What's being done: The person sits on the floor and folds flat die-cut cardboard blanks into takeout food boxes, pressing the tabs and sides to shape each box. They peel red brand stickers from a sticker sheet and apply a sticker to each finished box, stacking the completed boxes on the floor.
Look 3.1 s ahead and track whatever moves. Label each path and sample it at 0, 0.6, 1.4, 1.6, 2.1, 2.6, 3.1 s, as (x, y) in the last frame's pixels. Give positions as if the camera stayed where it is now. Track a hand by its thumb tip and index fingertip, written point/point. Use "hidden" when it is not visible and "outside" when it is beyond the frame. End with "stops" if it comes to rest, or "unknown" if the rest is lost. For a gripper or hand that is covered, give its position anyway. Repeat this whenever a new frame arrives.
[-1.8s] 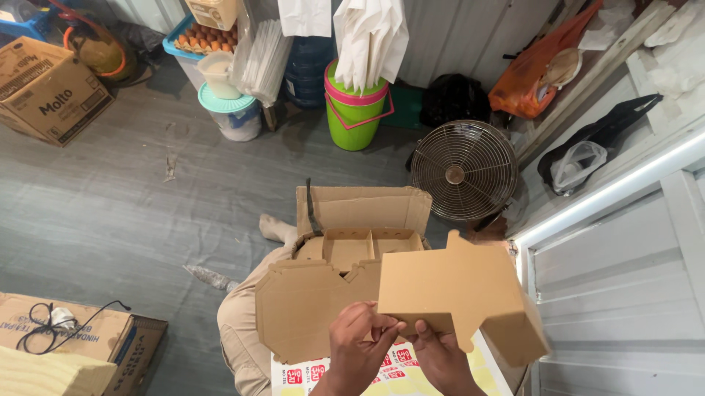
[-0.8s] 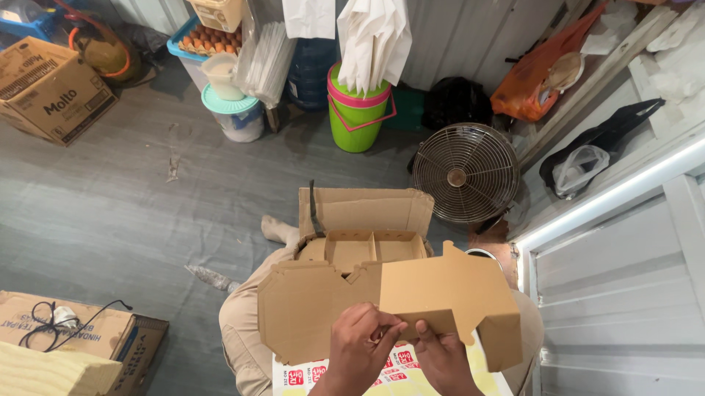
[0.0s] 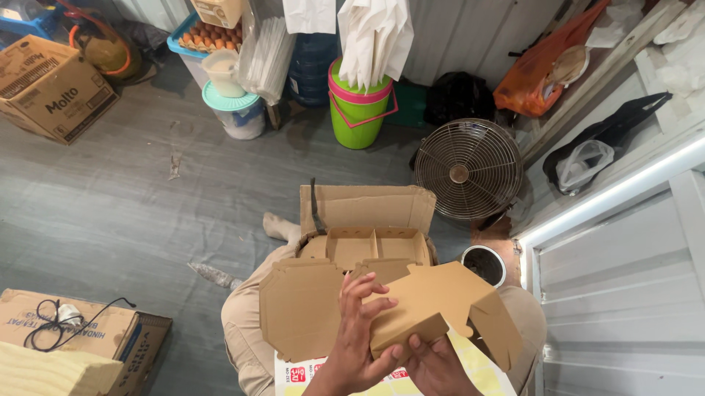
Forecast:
brown cardboard clamshell box: (437, 305) (432, 298) (420, 299) (423, 282) (396, 308) (403, 340) (396, 346)
left hand: (402, 347)/(392, 301) (396, 332)/(391, 308) (382, 378)/(383, 321) (407, 342)/(393, 304) (396, 352)/(395, 326) (379, 386)/(394, 376) (382, 395)/(385, 389)
right hand: (415, 334)/(407, 304) (415, 331)/(405, 308) (405, 337)/(395, 307) (405, 334)/(410, 294) (393, 352)/(385, 330) (390, 367)/(381, 360) (390, 369)/(392, 379)

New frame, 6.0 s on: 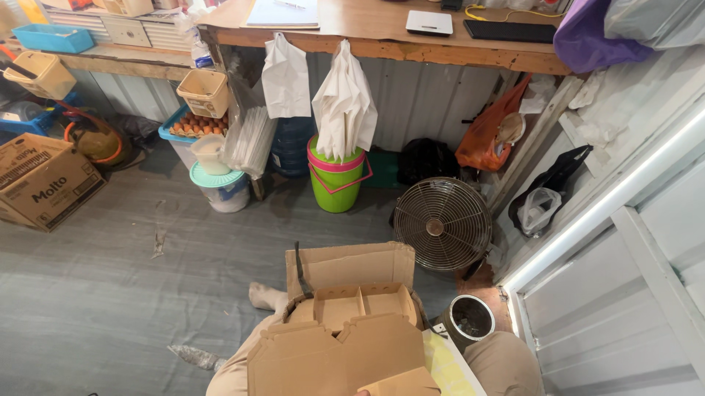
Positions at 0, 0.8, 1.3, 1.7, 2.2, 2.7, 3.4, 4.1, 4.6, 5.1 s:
brown cardboard clamshell box: (402, 385) (407, 381) (403, 389) (406, 374) (409, 371) (416, 375) (417, 378) outside outside outside
left hand: (402, 374)/(401, 351) (390, 362)/(390, 332) outside/(386, 341) outside/(385, 344) (387, 379)/(386, 343) outside/(395, 344) outside/(372, 344) outside/(400, 374) outside outside

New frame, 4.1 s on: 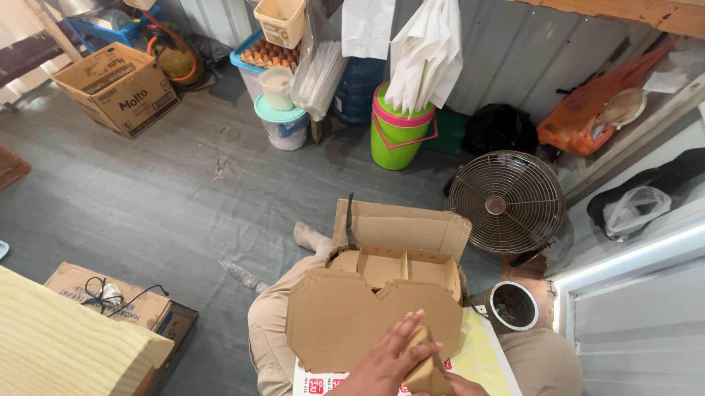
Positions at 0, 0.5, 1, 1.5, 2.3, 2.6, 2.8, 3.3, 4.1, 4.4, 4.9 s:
brown cardboard clamshell box: (426, 363) (422, 383) (424, 384) (422, 383) outside outside outside outside (435, 357) (457, 325) (450, 317)
left hand: (426, 387)/(438, 345) outside/(429, 370) (426, 382)/(423, 363) outside/(414, 369) outside/(430, 389) outside outside outside (436, 381)/(430, 357) (438, 391)/(440, 374) (430, 355)/(416, 351)
right hand: (406, 390)/(399, 360) outside/(421, 395) outside (417, 395)/(405, 385) outside outside outside outside (441, 376)/(435, 363) (477, 341)/(469, 319) (453, 354)/(446, 333)

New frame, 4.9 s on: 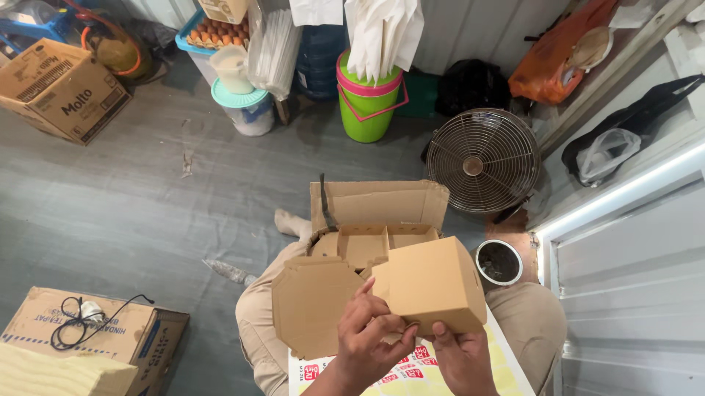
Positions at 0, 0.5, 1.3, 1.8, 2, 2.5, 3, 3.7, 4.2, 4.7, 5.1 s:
brown cardboard clamshell box: (432, 286) (436, 285) (434, 333) (452, 350) (531, 292) (508, 314) (423, 303) (357, 287) (347, 278) stops
yellow sheet of red stickers: (410, 372) (410, 372) (410, 372) (410, 372) (410, 372) (410, 372) (410, 372) (410, 372) (465, 328) (461, 340) (450, 342)
left hand: (415, 327)/(400, 326) (414, 326)/(402, 324) (413, 390)/(396, 288) (419, 390)/(418, 298) (385, 311)/(382, 280) (441, 387)/(435, 304) (376, 336)/(372, 295) (307, 315)/(325, 284) (299, 305)/(315, 274) (303, 304)/(316, 272) (304, 303)/(322, 275)
right hand: (439, 321)/(430, 301) (441, 325)/(437, 299) (432, 379)/(424, 364) (460, 389)/(463, 358) (552, 340)/(567, 307) (528, 351)/(537, 324) (399, 364)/(393, 359) (468, 311)/(487, 285) (553, 325)/(571, 296) (498, 328)/(500, 302) (484, 320)/(485, 306)

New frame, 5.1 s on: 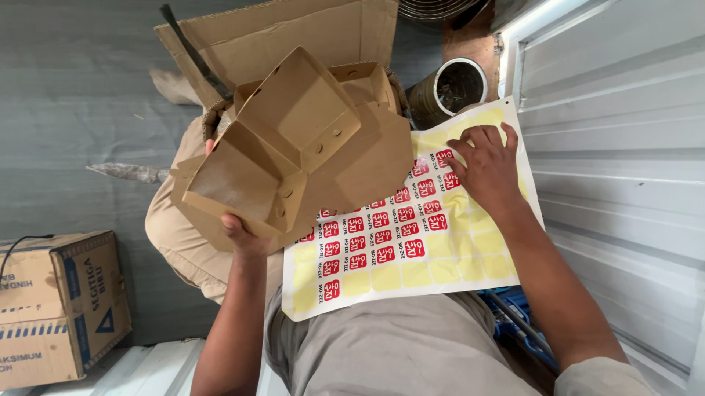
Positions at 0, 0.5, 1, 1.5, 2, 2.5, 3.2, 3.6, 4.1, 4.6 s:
brown cardboard clamshell box: (273, 148) (295, 140) (355, 145) (410, 199) (399, 235) (373, 148) (378, 144) (380, 151) (378, 156) (386, 177)
red and white brand sticker: (443, 160) (441, 179) (461, 158) (514, 95) (477, 140) (479, 161) (431, 173) (431, 169) (428, 171) (437, 188)
left hand: (216, 208)/(234, 155) (298, 230)/(242, 137) (366, 232)/(290, 133) (360, 242)/(377, 268) (327, 224)/(345, 149) (339, 169)/(342, 166) (355, 195)/(356, 178) (355, 199)/(356, 178) (355, 204)/(354, 190) (378, 224)/(377, 207)
right hand: (444, 159)/(446, 142) (442, 171)/(443, 167) (470, 158)/(478, 135) (491, 164)/(499, 104) (459, 214)/(477, 135) (490, 160)/(499, 146) (435, 158)/(436, 162) (431, 157)/(435, 161) (424, 160)/(426, 164) (423, 180)/(432, 159)

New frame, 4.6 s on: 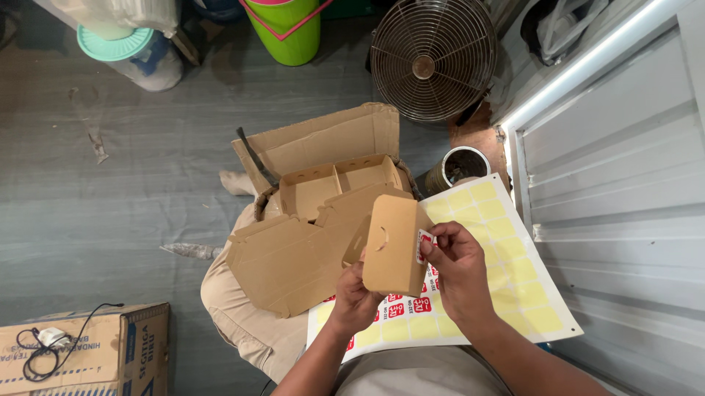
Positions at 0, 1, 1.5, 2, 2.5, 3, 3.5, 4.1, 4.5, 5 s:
brown cardboard clamshell box: (394, 245) (422, 248) (430, 256) (410, 228) (295, 192) (281, 131) (293, 199) (346, 209) (335, 186) (337, 188)
flat die-cut cardboard blank: (316, 249) (316, 249) (316, 249) (316, 249) (332, 252) (333, 267) (338, 312) stops
red and white brand sticker: (424, 246) (441, 260) (450, 261) (381, 208) (317, 160) (298, 95) hidden hidden hidden hidden
left hand: (391, 287)/(389, 272) (382, 269)/(386, 258) (388, 294)/(387, 255) (370, 287)/(369, 267) (297, 254)/(285, 222) (301, 187)/(277, 147) (283, 181)/(249, 169) (358, 207)/(333, 186) (348, 224)/(349, 203) (345, 215)/(345, 213)
right hand: (424, 246)/(432, 229) (433, 278)/(440, 194) (456, 264)/(471, 192) (437, 195)/(430, 159) (387, 254)/(388, 226) (388, 304)/(379, 284) (385, 354)/(365, 316) (390, 232)/(409, 184) (381, 158)/(378, 150) (379, 168)/(381, 148)

